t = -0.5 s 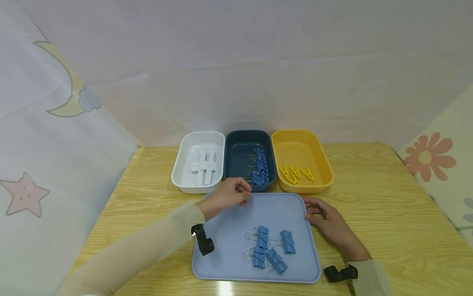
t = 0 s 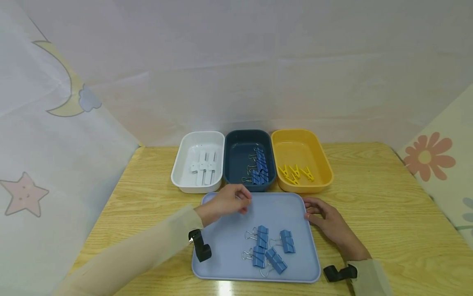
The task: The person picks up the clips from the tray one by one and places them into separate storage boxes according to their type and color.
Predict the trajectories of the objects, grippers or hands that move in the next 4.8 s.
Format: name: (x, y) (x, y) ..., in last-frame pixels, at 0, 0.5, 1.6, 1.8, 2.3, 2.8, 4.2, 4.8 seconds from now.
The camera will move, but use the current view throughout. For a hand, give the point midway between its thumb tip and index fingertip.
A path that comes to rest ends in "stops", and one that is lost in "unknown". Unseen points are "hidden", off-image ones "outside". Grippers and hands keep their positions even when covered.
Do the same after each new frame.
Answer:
blue binder clip: (259, 257) (259, 257) (259, 257) (259, 257) (254, 255) (246, 247) (238, 232) (239, 220)
left hand: (256, 201) (258, 211) (260, 241) (260, 244) (255, 243) (250, 235) (238, 221) (239, 210)

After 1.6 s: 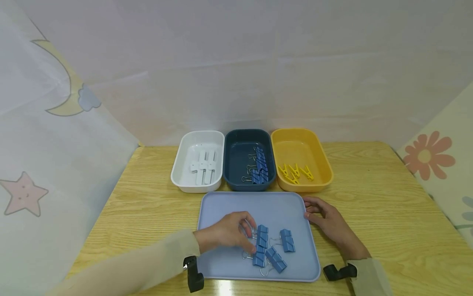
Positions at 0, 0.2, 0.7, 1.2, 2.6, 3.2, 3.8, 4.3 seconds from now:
blue binder clip: (259, 257) (259, 257) (254, 254) (246, 246) (238, 232) (239, 220) (240, 206) (240, 193)
left hand: (259, 241) (260, 243) (255, 243) (250, 235) (238, 220) (239, 210) (239, 196) (237, 183)

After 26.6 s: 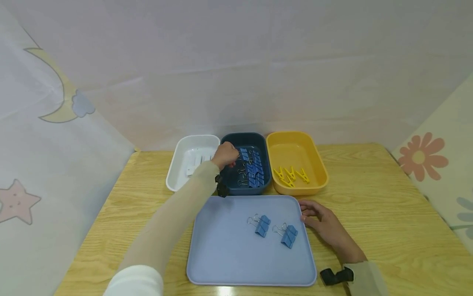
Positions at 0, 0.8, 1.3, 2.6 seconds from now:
left hand: (238, 156) (245, 157) (244, 158) (250, 158)

